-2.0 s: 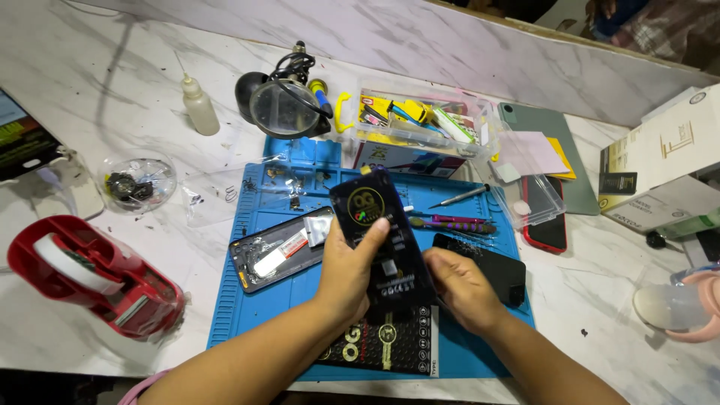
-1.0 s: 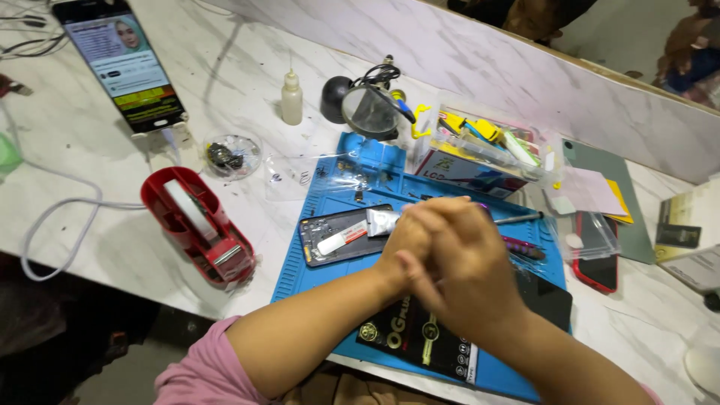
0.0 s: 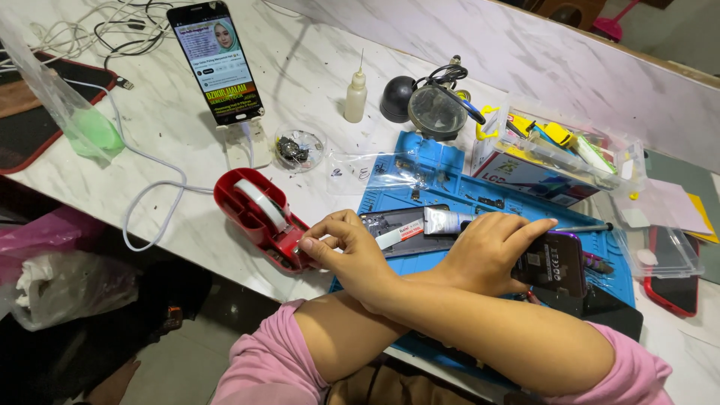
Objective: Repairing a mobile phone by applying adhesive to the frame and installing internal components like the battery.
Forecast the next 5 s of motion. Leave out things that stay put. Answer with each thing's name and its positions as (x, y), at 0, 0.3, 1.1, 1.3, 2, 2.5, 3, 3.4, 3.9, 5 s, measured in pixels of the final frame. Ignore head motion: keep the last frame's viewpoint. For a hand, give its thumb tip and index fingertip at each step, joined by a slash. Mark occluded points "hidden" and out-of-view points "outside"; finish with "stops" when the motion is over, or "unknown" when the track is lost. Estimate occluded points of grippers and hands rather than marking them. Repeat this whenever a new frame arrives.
blue-purple phone with printed screen film: (540, 262) (539, 255) (545, 263) (562, 277) (553, 307) (590, 309) (590, 309) (595, 314) (591, 322) (579, 312)
left hand: (521, 280)/(551, 221) (524, 273)/(545, 213) (531, 283)/(547, 217) (532, 263)/(561, 234) (543, 319)/(572, 260) (580, 327)/(591, 271) (581, 331)/(600, 271) (593, 342)/(597, 291) (590, 351)/(594, 302) (586, 353)/(586, 266)
right hand: (305, 237)/(304, 241) (321, 242)/(321, 257) (365, 283)/(365, 288) (540, 327)/(525, 330) (704, 309)/(687, 314) (610, 342)/(653, 315) (597, 336)/(638, 321) (597, 346)/(632, 331) (593, 349)/(622, 339) (589, 369)/(638, 348)

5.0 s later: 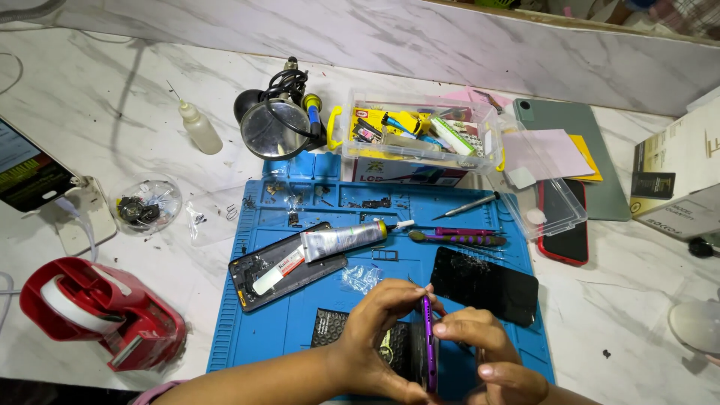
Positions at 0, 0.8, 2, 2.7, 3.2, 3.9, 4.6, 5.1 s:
blue-purple phone with printed screen film: (425, 347) (428, 345) (427, 346) (427, 345) (428, 354) (429, 354) (429, 354) (395, 313)
left hand: (424, 404)/(423, 294) (433, 393)/(426, 295) (436, 400)/(439, 288) (427, 357)/(427, 331) (424, 361)/(426, 343) (425, 359)/(429, 344) (414, 354)/(428, 343) (362, 246)/(370, 251)
right hand: (449, 403)/(485, 373) (428, 391)/(435, 349) (436, 389)/(439, 348) (460, 363)/(510, 342) (456, 369)/(505, 349) (456, 368)/(505, 348) (449, 368)/(508, 355) (455, 317)/(474, 323)

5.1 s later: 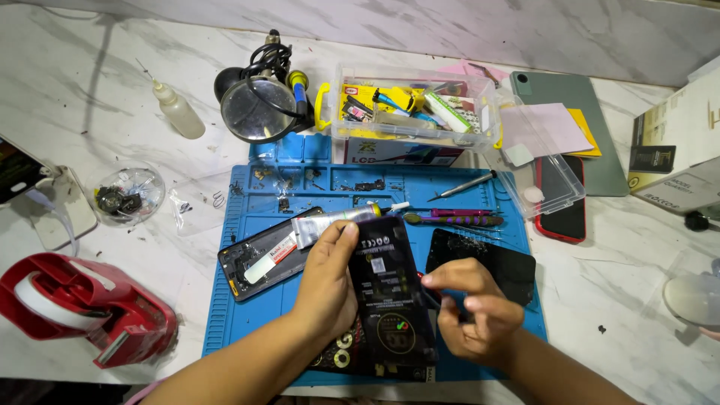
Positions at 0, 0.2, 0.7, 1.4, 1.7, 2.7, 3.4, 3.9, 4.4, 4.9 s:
blue-purple phone with printed screen film: (389, 295) (382, 279) (414, 307) (397, 302) (393, 301) (417, 310) (429, 304) (442, 350) (451, 325) (457, 336)
left hand: (353, 228)/(362, 232) (346, 217)/(357, 225) (390, 252)/(388, 261) (368, 228)/(364, 241) (364, 225)/(361, 238) (410, 367)/(404, 347) (406, 356)/(389, 367) (419, 369)/(435, 311) (436, 331)/(432, 319) (441, 346)/(434, 333)
right hand: (451, 297)/(470, 304) (410, 344)/(447, 347) (433, 349)/(500, 348) (439, 396)/(484, 380) (430, 398)/(482, 383) (482, 359)/(519, 355) (484, 358)/(486, 343) (562, 349)/(561, 341) (515, 364)/(538, 274) (477, 346)/(543, 318)

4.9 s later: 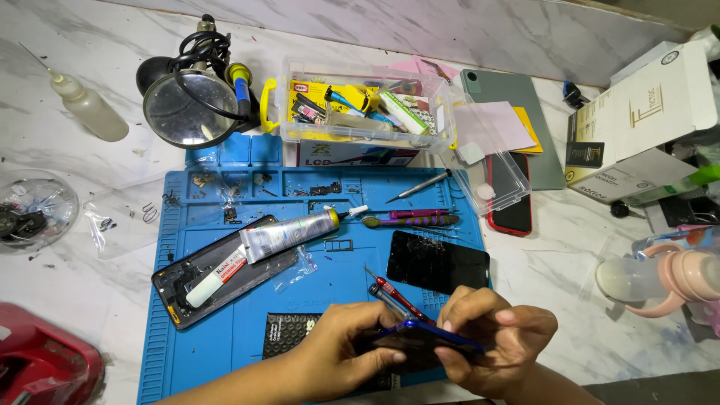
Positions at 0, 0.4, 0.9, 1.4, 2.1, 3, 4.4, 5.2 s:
blue-purple phone with printed screen film: (422, 344) (417, 348) (415, 351) (405, 341) (398, 346) (372, 348) (382, 353) (380, 355)
left hand: (406, 355)/(398, 341) (406, 359)/(384, 348) (406, 359)/(385, 347) (404, 346)/(382, 339) (402, 359)/(408, 333) (354, 299)/(398, 310) (350, 296)/(406, 327) (355, 304)/(410, 322)
right hand: (442, 352)/(504, 322) (444, 338)/(501, 312) (446, 330)/(493, 302) (433, 318)/(476, 291) (400, 330)/(420, 310) (392, 340)/(409, 329) (431, 331)/(485, 324) (419, 326)/(460, 314)

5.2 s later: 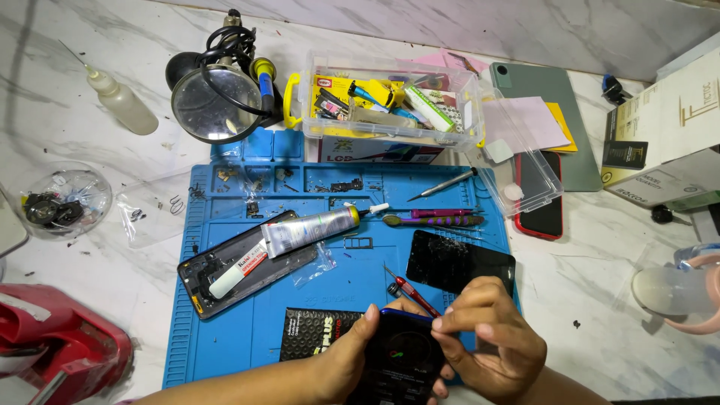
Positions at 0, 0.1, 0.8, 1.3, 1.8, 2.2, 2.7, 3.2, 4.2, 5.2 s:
blue-purple phone with printed screen film: (398, 360) (401, 359) (402, 361) (403, 364) (399, 359) (397, 358) (379, 338) (365, 303) (362, 301) (369, 324)
left hand: (374, 307)/(429, 327) (374, 308)/(431, 331) (375, 317)/(431, 340) (374, 324)/(431, 342) (376, 313)/(426, 332) (380, 313)/(420, 328) (353, 266)/(407, 288) (322, 240)/(376, 250) (317, 241)/(388, 256) (346, 293)/(394, 269)
right hand: (440, 333)/(484, 325) (438, 345)/(484, 349) (432, 376)/(440, 363) (428, 376)/(433, 402) (430, 375)/(437, 354) (431, 368)/(437, 357) (410, 346)/(437, 301) (378, 384)/(400, 324) (376, 376)/(402, 320) (388, 379)/(424, 346)

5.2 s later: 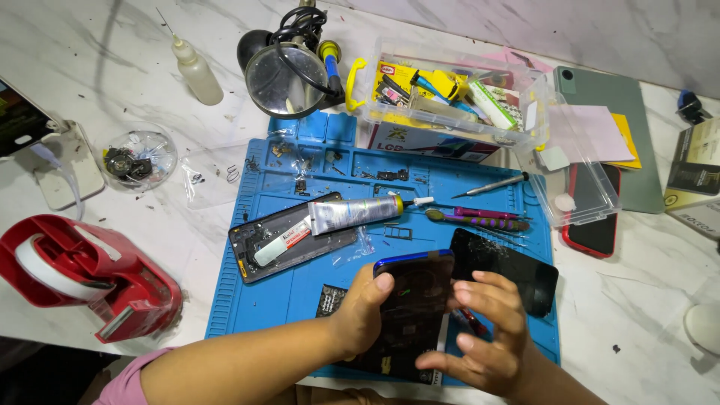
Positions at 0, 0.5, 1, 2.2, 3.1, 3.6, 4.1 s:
blue-purple phone with printed screen film: (409, 309) (431, 336) (429, 346) (450, 343) (457, 344) (457, 352) (457, 351)
left hand: (393, 275)/(438, 260) (421, 306)/(448, 336) (420, 300)/(464, 336) (439, 306)/(457, 326) (442, 324)/(427, 343) (447, 337)/(453, 354) (448, 336)/(451, 349)
right hand: (418, 366)/(465, 338) (473, 317)/(494, 310) (471, 352)/(498, 351) (530, 330)/(553, 327) (516, 359)/(505, 355) (509, 364)/(495, 356) (502, 355)/(489, 347)

